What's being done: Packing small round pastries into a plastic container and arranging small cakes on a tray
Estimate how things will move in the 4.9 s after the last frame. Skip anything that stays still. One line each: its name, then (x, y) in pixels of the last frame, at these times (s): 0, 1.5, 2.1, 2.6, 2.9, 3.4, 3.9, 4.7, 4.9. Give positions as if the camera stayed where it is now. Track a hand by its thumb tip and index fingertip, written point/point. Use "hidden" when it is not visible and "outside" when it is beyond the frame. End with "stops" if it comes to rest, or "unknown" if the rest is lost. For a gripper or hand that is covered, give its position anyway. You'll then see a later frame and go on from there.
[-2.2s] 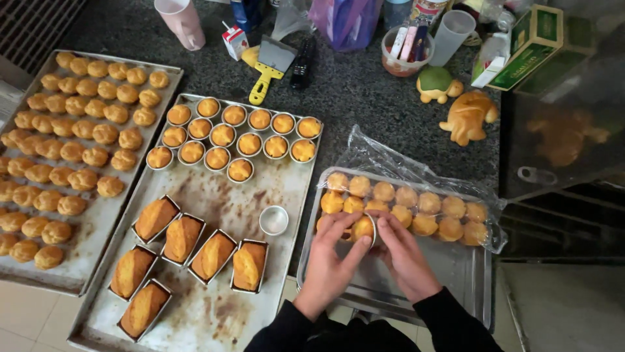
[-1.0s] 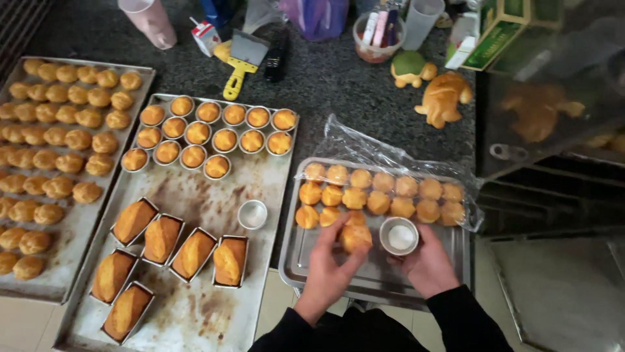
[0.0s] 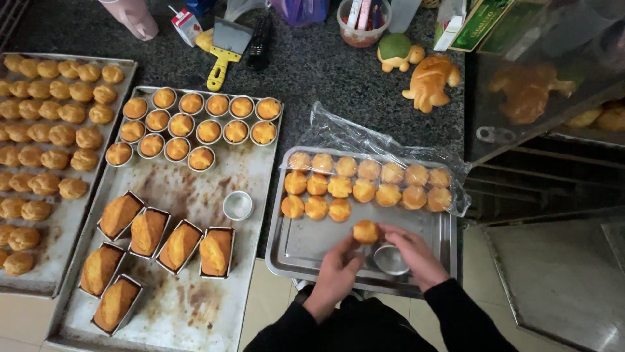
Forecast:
small round golden cake: (365, 232) hidden (349, 212) stops
small round metal mold: (391, 259) (368, 230) (339, 236) (340, 247) (338, 247) (339, 237) (260, 205) (235, 199) (235, 199)
left hand: (359, 257)/(360, 234) (356, 233)/(352, 222) (331, 234)/(317, 239) (331, 235)/(319, 231) (300, 223)/(299, 220) (226, 202)/(235, 209) (169, 241)/(188, 262) (239, 280)/(246, 295) (273, 304)/(276, 332)
right hand: (387, 234)/(377, 223) (376, 207)/(361, 205) (334, 196)/(334, 227) (332, 198)/(352, 239) (331, 200)/(347, 251) (337, 197)/(341, 239) (255, 194)/(260, 194) (277, 206)/(280, 201) (322, 237)/(319, 232)

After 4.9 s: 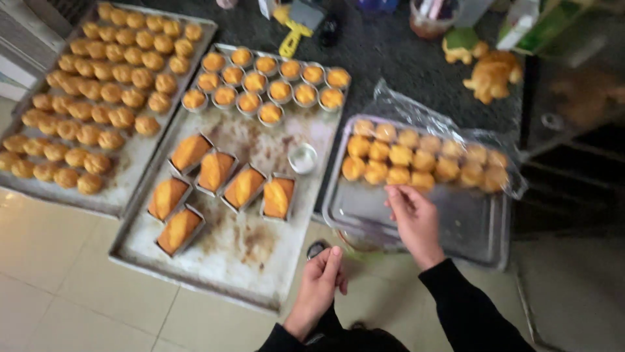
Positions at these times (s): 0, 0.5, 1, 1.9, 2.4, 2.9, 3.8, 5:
small round golden cake: (270, 112) (270, 112) (270, 112) (270, 112) (270, 112) (270, 112) (276, 111) (326, 135)
small round metal mold: (270, 115) (270, 115) (270, 115) (270, 115) (270, 115) (270, 115) (276, 114) (336, 133)
left hand: (337, 250)/(338, 277) (333, 317)/(336, 337) (360, 290)/(363, 295) (285, 194)/(314, 171) (244, 158)/(273, 138) (249, 121)/(245, 115) (278, 123)/(278, 95) (335, 138)/(325, 111)
right hand: (393, 193)/(387, 190) (446, 324)/(434, 319) (452, 341)/(439, 339) (365, 160)/(330, 157) (323, 134)/(293, 149) (336, 113)/(292, 135) (369, 98)/(321, 104) (349, 134)/(334, 130)

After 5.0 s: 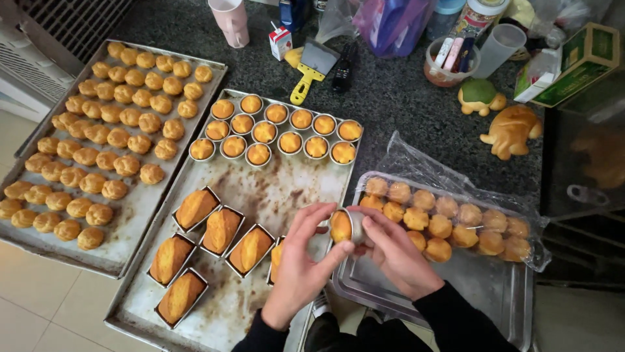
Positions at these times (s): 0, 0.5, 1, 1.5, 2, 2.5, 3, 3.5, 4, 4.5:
small round golden cake: (340, 227) (333, 232) (332, 242) (388, 266) (428, 281) (460, 293) (462, 266) (464, 265) (462, 265) hidden
small round metal mold: (351, 226) (347, 234) (347, 239) (458, 273) (497, 312) (486, 330) (485, 303) (485, 303) (481, 303) (475, 292)
left hand: (351, 243)/(340, 207) (335, 242)/(334, 221) (325, 242)/(333, 223) (400, 274)/(384, 239) (476, 305)/(493, 277) (448, 311)/(446, 290) (450, 298)/(447, 271) (449, 294)/(445, 270) (449, 294)/(443, 269) (515, 322)/(510, 272)
right hand: (364, 220)/(347, 210) (357, 228)/(344, 216) (352, 238)/(347, 220) (476, 249)/(448, 250) (499, 289)/(487, 283) (487, 306)/(472, 286) (489, 282)/(476, 262) (491, 281)/(476, 263) (486, 280)/(474, 262) (467, 264)/(451, 255)

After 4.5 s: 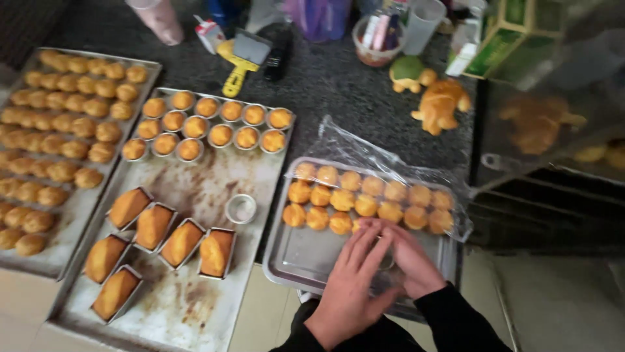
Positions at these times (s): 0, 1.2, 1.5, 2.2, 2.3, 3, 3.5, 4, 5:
small round metal mold: (385, 259) (241, 206) stops
small round golden cake: (188, 149) (188, 149) (194, 145) (269, 213) (274, 217) (309, 227) (342, 246) (369, 269) (415, 241)
small round metal mold: (189, 152) (189, 152) (195, 147) (281, 213) (284, 216) (321, 224) (377, 241) (406, 291) (439, 278)
left hand: (396, 282)/(387, 234) (200, 154)/(179, 127) (199, 156)/(188, 125) (274, 225)/(267, 188) (278, 229)/(273, 194) (306, 226)/(310, 216) (348, 252)/(341, 225) (362, 283)/(368, 249) (407, 279)/(408, 249)
right hand: (378, 234)/(366, 226) (307, 202)/(294, 204) (311, 201)/(299, 203) (291, 201)/(284, 196) (294, 205)/(285, 201) (313, 220)/(318, 206) (386, 225)/(369, 224) (403, 266)/(391, 259) (440, 255)/(426, 238)

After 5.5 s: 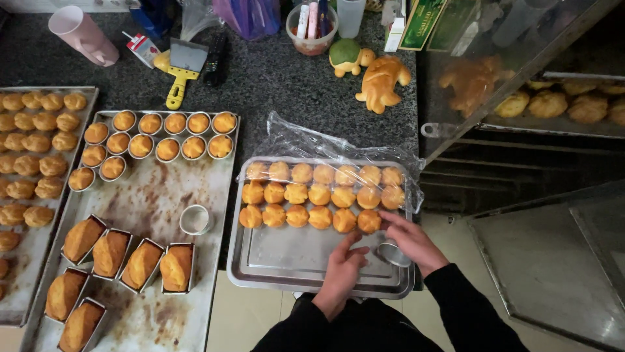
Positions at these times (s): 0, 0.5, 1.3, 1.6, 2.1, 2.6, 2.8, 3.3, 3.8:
small round metal mold: (393, 253) (392, 255) (340, 239) (213, 219) (197, 219) stops
small round golden cake: (81, 178) (81, 178) (81, 178) (81, 178) (81, 178) (81, 178) (86, 177) (88, 173) (225, 219)
small round metal mold: (82, 181) (82, 181) (82, 181) (82, 181) (82, 181) (82, 181) (88, 180) (87, 169) (232, 217)
left hand: (361, 259)/(360, 232) (365, 257)/(363, 230) (341, 258)/(330, 215) (223, 231)/(194, 197) (203, 232)/(175, 186) (95, 191)/(59, 168) (97, 186)/(73, 162) (106, 184)/(80, 158) (225, 232)/(213, 196)
right hand: (388, 231)/(379, 213) (385, 230)/(379, 214) (335, 213)/(321, 206) (288, 199)/(274, 203) (265, 199)/(256, 202) (243, 204)/(239, 204) (244, 205)/(240, 206) (232, 208)/(231, 206) (242, 206)/(236, 203)

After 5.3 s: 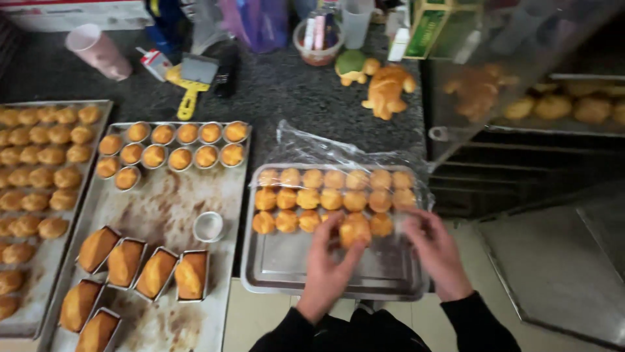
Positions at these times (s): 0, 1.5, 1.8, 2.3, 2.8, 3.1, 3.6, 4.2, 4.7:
small round golden cake: (354, 231) hidden (410, 224) stops
small round metal mold: (406, 225) (430, 239) (383, 252) (366, 256) (361, 256) (359, 249) (371, 224) (354, 242) (348, 239)
left hand: (361, 243)/(344, 215) (447, 271)/(426, 209) (394, 272)/(384, 222) (379, 270)/(366, 226) (374, 271)/(362, 226) (372, 264)/(357, 216) (376, 249)/(353, 199) (348, 245)/(332, 254) (339, 243)/(327, 251)
right hand: (406, 222)/(407, 213) (443, 225)/(422, 221) (421, 241)/(430, 222) (397, 238)/(418, 218) (398, 238)/(418, 220) (411, 231)/(427, 210) (390, 210)/(370, 202) (363, 219)/(344, 226) (358, 214)/(338, 223)

